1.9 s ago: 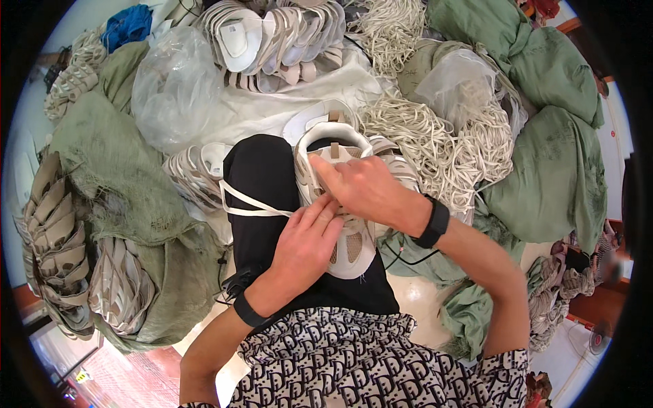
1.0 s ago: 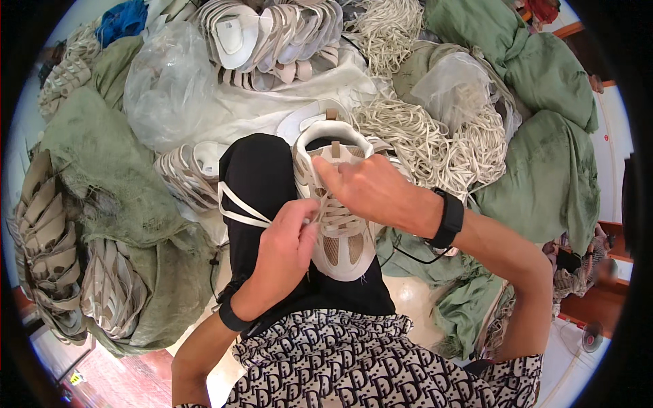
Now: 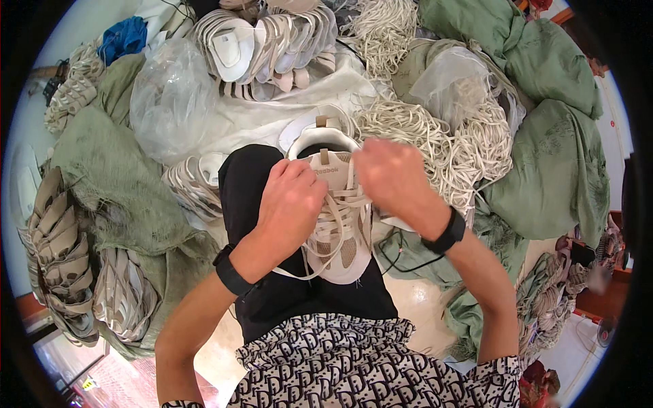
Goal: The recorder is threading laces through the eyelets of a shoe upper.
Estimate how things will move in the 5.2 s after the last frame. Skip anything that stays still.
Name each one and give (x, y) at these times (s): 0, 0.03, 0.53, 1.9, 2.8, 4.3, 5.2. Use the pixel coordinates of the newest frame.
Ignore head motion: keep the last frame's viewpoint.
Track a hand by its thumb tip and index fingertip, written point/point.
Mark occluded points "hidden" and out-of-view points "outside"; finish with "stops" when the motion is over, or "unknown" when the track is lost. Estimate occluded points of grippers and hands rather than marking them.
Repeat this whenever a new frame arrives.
flat cream shoelace: (335, 211) (335, 211) (326, 221) (329, 226) (330, 208) (330, 217) (331, 208)
left hand: (315, 200)/(318, 194) (315, 199)/(318, 193) (314, 199)/(316, 196) (309, 200)/(312, 191) (267, 185)/(271, 180) (306, 196)/(305, 198) (326, 198)/(325, 205)
right hand: (365, 168)/(365, 165) (365, 167)/(366, 165) (338, 200)/(344, 203) (332, 186)/(325, 177) (369, 171)/(363, 171) (326, 196)/(313, 174) (355, 184)/(338, 159)

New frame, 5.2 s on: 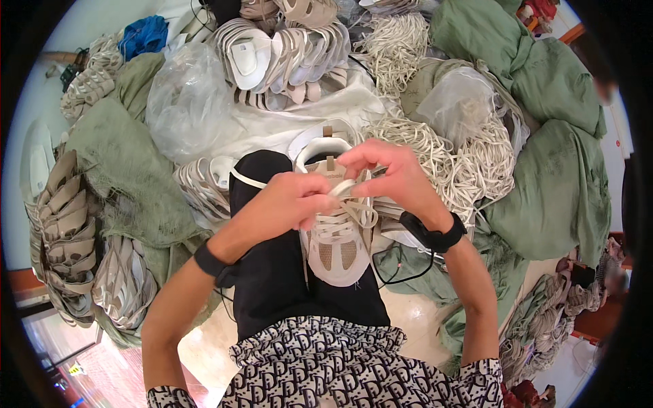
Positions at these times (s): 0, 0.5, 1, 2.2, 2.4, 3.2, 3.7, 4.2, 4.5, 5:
left hand: (331, 202)/(329, 209) (313, 208)/(313, 218) (327, 210)/(330, 210) (310, 195)/(312, 187) (308, 188)/(311, 179) (267, 178)/(271, 169) (321, 201)/(323, 195) (208, 166)/(209, 159) (196, 160)/(199, 153) (177, 168)/(181, 152)
right hand: (358, 191)/(345, 167) (354, 203)/(360, 201) (422, 146)/(422, 144) (374, 223)/(364, 209) (371, 214)/(357, 199) (359, 206)/(340, 190) (387, 211)/(380, 188) (371, 201)/(359, 193) (351, 200)/(341, 195) (363, 191)/(354, 179)

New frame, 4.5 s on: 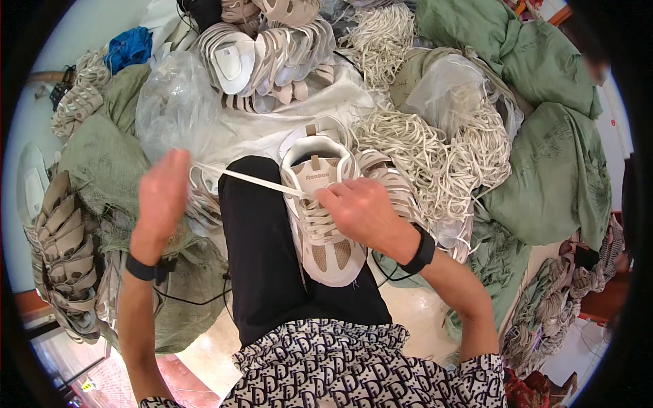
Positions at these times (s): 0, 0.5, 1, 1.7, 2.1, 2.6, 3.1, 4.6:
flat cream shoelace: (318, 212) (326, 211) (326, 219) (330, 220) (328, 222) (328, 224) (344, 223) (327, 222)
left hand: (182, 172)/(185, 164) (165, 181)/(167, 165) (311, 203)/(311, 198) (307, 202)/(308, 194) (312, 202)/(319, 192) (311, 201)/(317, 193) (330, 212)/(333, 206) (313, 198)/(322, 189)
right hand: (341, 199)/(330, 195) (352, 189)/(341, 178) (347, 203)/(343, 199) (358, 214)/(357, 207) (345, 200)/(342, 192) (346, 211)/(337, 195) (368, 213)/(367, 198) (346, 208)/(352, 202)

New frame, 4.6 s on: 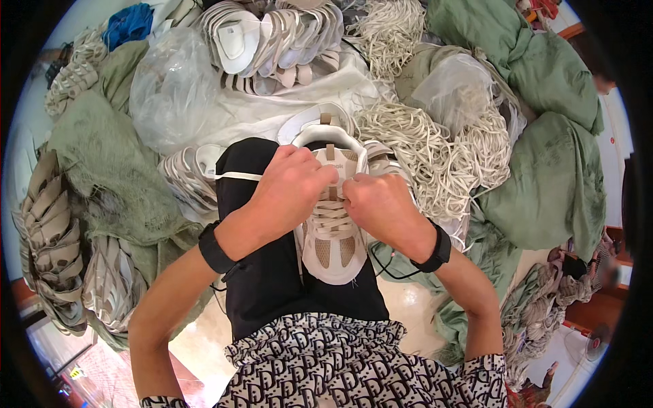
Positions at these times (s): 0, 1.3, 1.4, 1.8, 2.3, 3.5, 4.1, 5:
flat cream shoelace: (331, 214) (329, 209) (328, 206) (332, 204) (334, 203) (318, 200) (325, 203) (338, 199)
left hand: (317, 188)/(328, 179) (290, 199)/(296, 214) (272, 182)/(279, 196) (204, 147)/(210, 159) (151, 150)/(154, 148) (31, 189)/(28, 173) (24, 207)/(25, 195) (286, 172)/(288, 166)
right hand: (350, 200)/(357, 194) (344, 184)/(346, 181) (342, 185)/(343, 179) (352, 173)/(347, 172) (387, 174)/(388, 163) (395, 160)/(394, 130) (393, 150)/(384, 143) (564, 197)/(563, 190)

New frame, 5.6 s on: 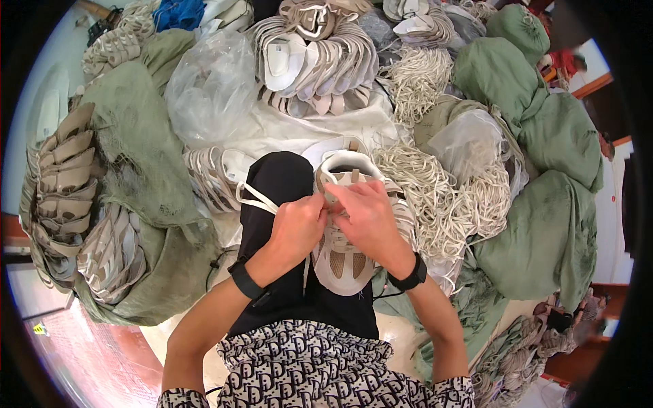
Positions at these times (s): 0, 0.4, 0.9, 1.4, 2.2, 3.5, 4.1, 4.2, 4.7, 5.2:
beige and white shoe upper: (345, 222) (344, 222) (344, 224) (330, 224) (336, 224) (344, 225) stops
flat cream shoelace: (336, 230) (341, 227) (340, 235) (318, 228) (326, 227) (340, 234) stops
left hand: (323, 209)/(321, 206) (326, 212)/(325, 210) (321, 222)/(322, 216) (303, 216)/(301, 213) (341, 198)/(340, 198) (344, 218)/(340, 220) (347, 218)/(339, 221) (347, 219)/(340, 221) (344, 217)/(340, 216) (349, 211)/(351, 214)
right hand: (339, 214)/(330, 190) (356, 218)/(347, 184) (352, 225)/(350, 190) (368, 233)/(359, 225) (519, 248)/(518, 241) (363, 235)/(365, 229) (357, 228)/(366, 231) (361, 228)/(369, 232) (358, 223)/(368, 227) (362, 229)/(366, 229)

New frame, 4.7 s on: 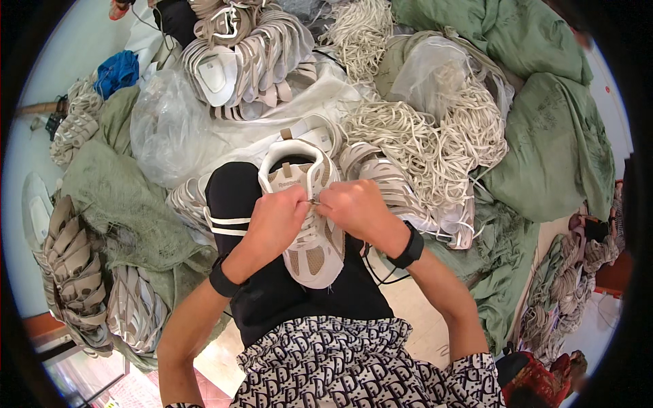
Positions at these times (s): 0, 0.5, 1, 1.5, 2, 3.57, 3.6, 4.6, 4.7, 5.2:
beige and white shoe upper: (305, 213) (307, 214) (300, 212) (289, 211) (307, 208) (300, 210) (300, 210) (296, 211) (314, 207) (304, 210)
flat cream shoelace: (306, 224) (304, 223) (295, 217) (287, 214) (306, 208) (298, 208) (297, 208) (293, 210) (312, 205) (301, 215)
left hand: (304, 205)/(301, 205) (305, 198)/(310, 199) (260, 206)/(257, 215) (174, 190)/(189, 183) (129, 196)/(124, 185) (149, 173)/(162, 156) (138, 174)/(149, 156) (71, 203)/(73, 195) (119, 177)/(128, 171) (270, 197)/(271, 195)
right hand: (321, 205)/(334, 205) (328, 210)/(332, 208) (318, 197)/(308, 178) (332, 173)/(326, 180) (458, 137)/(458, 140) (382, 165)/(385, 167) (387, 160)/(391, 163) (529, 111)/(525, 103) (533, 122)/(530, 111) (298, 187)/(291, 184)

